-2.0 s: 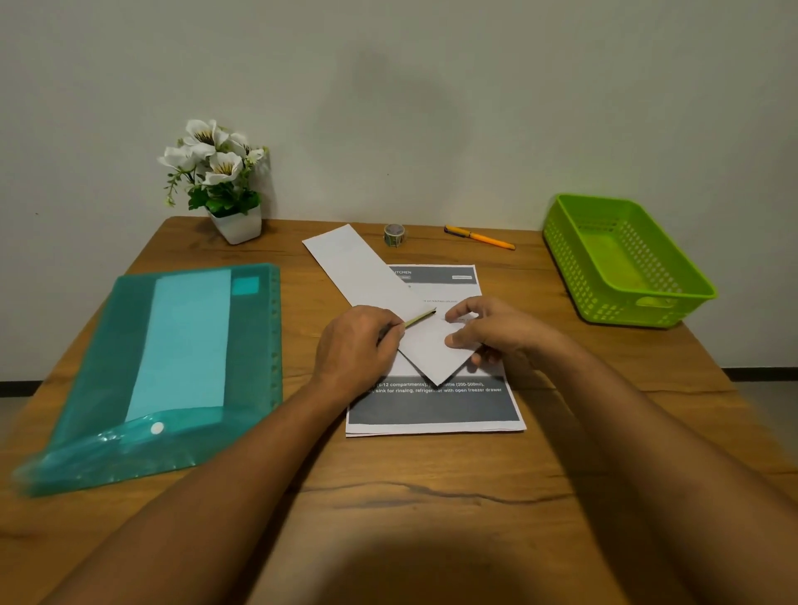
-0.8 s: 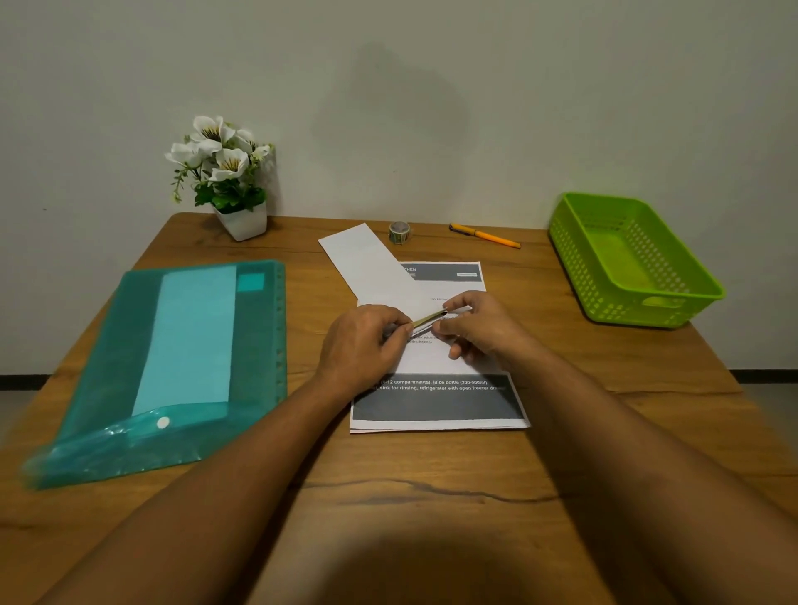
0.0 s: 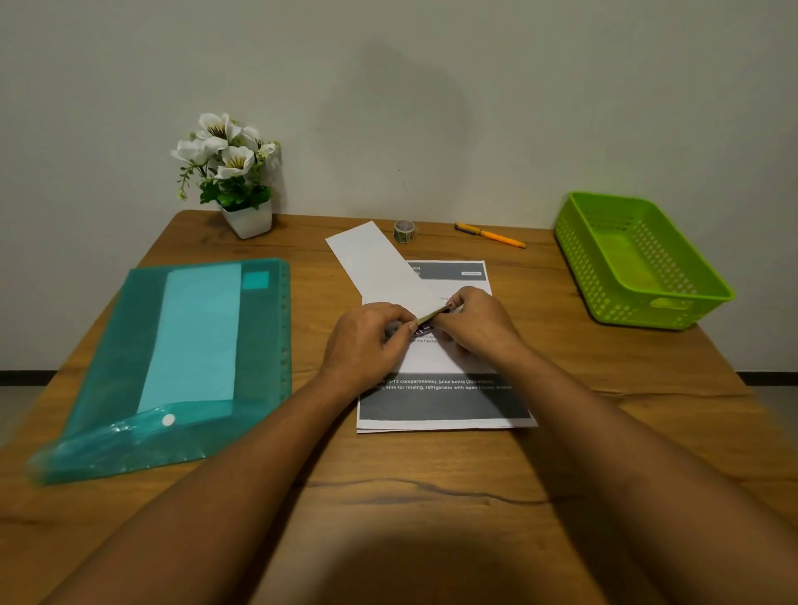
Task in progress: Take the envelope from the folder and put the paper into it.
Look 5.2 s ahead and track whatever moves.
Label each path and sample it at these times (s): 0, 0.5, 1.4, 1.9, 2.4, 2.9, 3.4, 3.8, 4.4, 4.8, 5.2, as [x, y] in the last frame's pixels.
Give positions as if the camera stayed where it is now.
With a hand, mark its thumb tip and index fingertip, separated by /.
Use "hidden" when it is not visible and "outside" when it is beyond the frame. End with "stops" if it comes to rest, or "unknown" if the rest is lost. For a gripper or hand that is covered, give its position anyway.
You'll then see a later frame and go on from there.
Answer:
white envelope: [383, 273] [386, 271] [434, 154] [436, 238] [445, 247] [440, 252] [450, 241] [431, 297] [425, 342] stops
left hand: [410, 320]/[413, 318] [413, 313]/[414, 314] [403, 95]/[412, 96] [407, 153]/[405, 134] [436, 151]/[444, 125] [448, 135]/[456, 137] [369, 125]/[376, 127] [328, 270]/[329, 280] [334, 318]/[334, 304] [329, 327]/[338, 320] [336, 368]/[329, 340]
right hand: [434, 321]/[445, 316] [455, 312]/[450, 315] [497, 61]/[505, 42] [475, 171]/[477, 157] [484, 150]/[485, 114] [468, 143]/[463, 145] [459, 199]/[460, 183] [430, 261]/[426, 248] [402, 314]/[396, 295] [370, 324]/[348, 316] [352, 323]/[345, 313]

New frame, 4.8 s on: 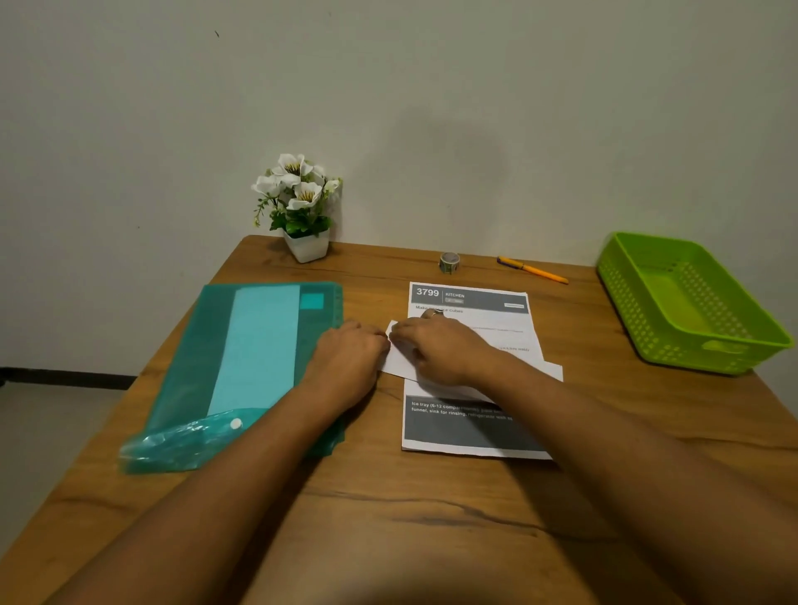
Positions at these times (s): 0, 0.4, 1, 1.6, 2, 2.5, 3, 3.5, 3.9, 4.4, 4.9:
left hand: [379, 349]/[387, 343] [387, 388]/[379, 361] [385, 390]/[376, 368] [387, 388]/[378, 370] [388, 390]/[377, 371] [392, 393]/[377, 368] [396, 397]/[378, 372] [396, 398]/[377, 370] [409, 394]/[389, 358] [459, 403]/[418, 338] [423, 365]/[407, 329]
right hand: [417, 348]/[396, 339] [401, 346]/[393, 336] [398, 352]/[381, 341] [391, 358]/[379, 354] [385, 348]/[380, 351] [390, 332]/[384, 336] [393, 351]/[379, 345] [417, 333]/[408, 317] [505, 336]/[506, 317] [511, 365]/[529, 330] [502, 384]/[512, 331]

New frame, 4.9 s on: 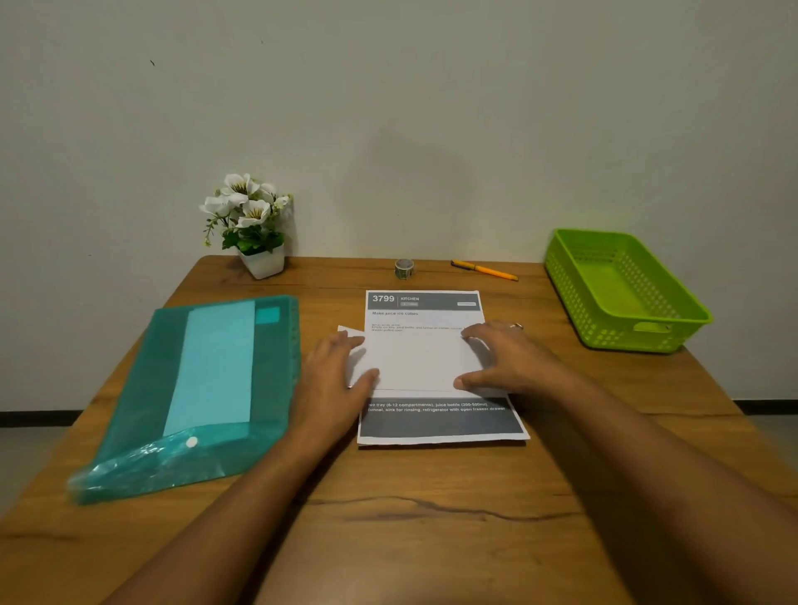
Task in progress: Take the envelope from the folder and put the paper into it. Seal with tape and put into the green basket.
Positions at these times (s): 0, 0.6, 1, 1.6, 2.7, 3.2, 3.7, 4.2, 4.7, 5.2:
white envelope: [424, 362] [458, 348] [441, 362] stops
printed sheet with gray bands: [433, 358] [433, 358] [433, 358] [412, 358] stops
small roll of patterned tape: [404, 268] [404, 268] [404, 268] [404, 268] [404, 268] [411, 264] [411, 299] [413, 344] stops
left hand: [376, 368]/[359, 335] [376, 333]/[383, 319] [383, 353]/[392, 346] [411, 354]/[403, 323] [398, 285]/[395, 274] [405, 268]/[410, 269] [412, 298]/[398, 309] [416, 346]/[406, 349] [421, 354]/[411, 356] [414, 350]/[417, 343]
right hand: [454, 380]/[463, 329] [521, 328]/[504, 312] [509, 341]/[495, 334] [464, 346]/[472, 325] [480, 346]/[492, 318] [481, 345]/[492, 318] [480, 346]/[492, 318] [428, 344]/[426, 337] [429, 346]/[424, 349] [431, 344]/[426, 347]

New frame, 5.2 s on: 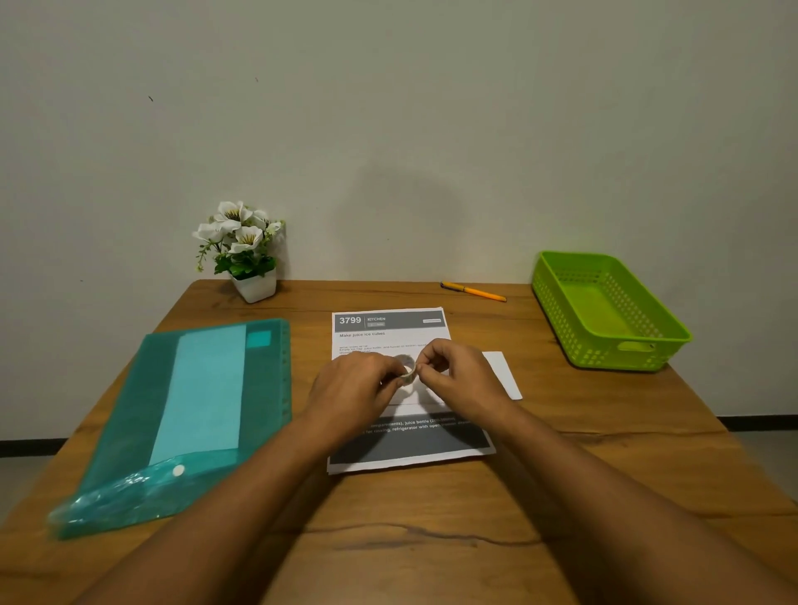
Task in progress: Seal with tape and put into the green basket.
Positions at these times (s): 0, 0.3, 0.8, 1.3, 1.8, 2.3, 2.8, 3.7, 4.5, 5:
small roll of patterned tape: [403, 368] [399, 358] [393, 337] [397, 294] stops
small piece of patterned tape: hidden [412, 364] [473, 356] [477, 358] [478, 358] [503, 349] [492, 356] [483, 357] stops
left hand: [404, 373]/[407, 365] [401, 360]/[400, 356] [389, 332]/[391, 337] [402, 293]/[403, 289] [422, 299]/[420, 281] [478, 376]/[471, 347] [475, 373]/[472, 348] [471, 372]/[478, 352] stops
right hand: [421, 366]/[416, 370] [421, 368]/[417, 370] [484, 351]/[482, 357] [485, 359]/[486, 362] [486, 358]/[486, 361] [508, 349]/[505, 352] [497, 351]/[499, 357] [486, 353]/[496, 356] stops

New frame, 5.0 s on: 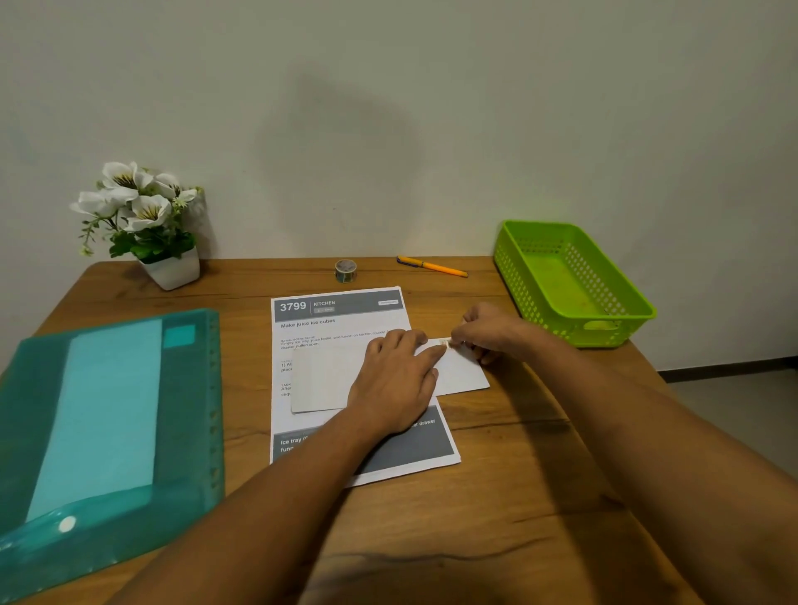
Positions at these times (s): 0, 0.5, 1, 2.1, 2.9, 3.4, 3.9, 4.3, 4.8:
left hand: [433, 363]/[439, 340] [433, 364]/[438, 341] [436, 365]/[431, 329] [437, 365]/[430, 328] [436, 366]/[431, 330] [436, 366]/[430, 330] [392, 373]/[382, 327] [311, 388]/[296, 342] [306, 363]/[300, 331]
right hand: [451, 339]/[459, 340] [467, 347]/[460, 340] [450, 360]/[445, 334] [455, 368]/[467, 345] [452, 370]/[445, 353] [452, 366]/[454, 351] [448, 372]/[447, 346] [443, 374]/[446, 350] [436, 377]/[457, 338]

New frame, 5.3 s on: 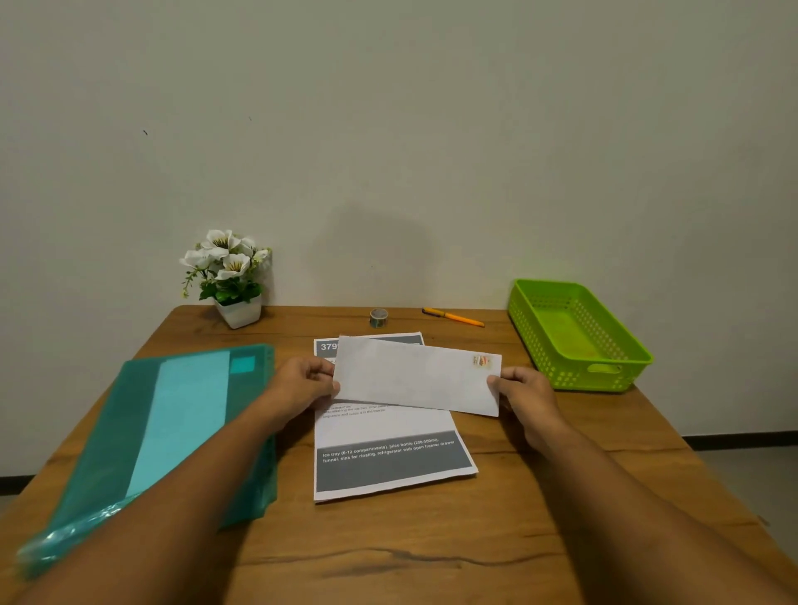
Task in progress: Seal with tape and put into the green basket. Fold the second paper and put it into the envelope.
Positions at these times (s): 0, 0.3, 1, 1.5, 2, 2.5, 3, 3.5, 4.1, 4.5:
white envelope: [418, 375] [438, 355] [604, 320] [587, 339] [578, 340] stops
small piece of patterned tape: [481, 362] [505, 347] [658, 353] [636, 354] [616, 354] stops
left hand: [338, 388]/[338, 381] [353, 350]/[350, 353] [548, 310]/[544, 290] [573, 386]/[576, 358] [501, 370]/[501, 344] [362, 375]/[352, 347] [360, 377]/[354, 347] [357, 371]/[338, 334] [355, 374]/[351, 324] [357, 375]/[356, 309]
right hand: [491, 381]/[488, 384] [513, 368]/[512, 373] [654, 374]/[656, 372] [616, 358]/[617, 366] [537, 353]/[557, 374] [372, 401]/[383, 376] [369, 395]/[387, 350] [398, 374]/[418, 337] [410, 381]/[422, 324] [411, 382]/[424, 320]

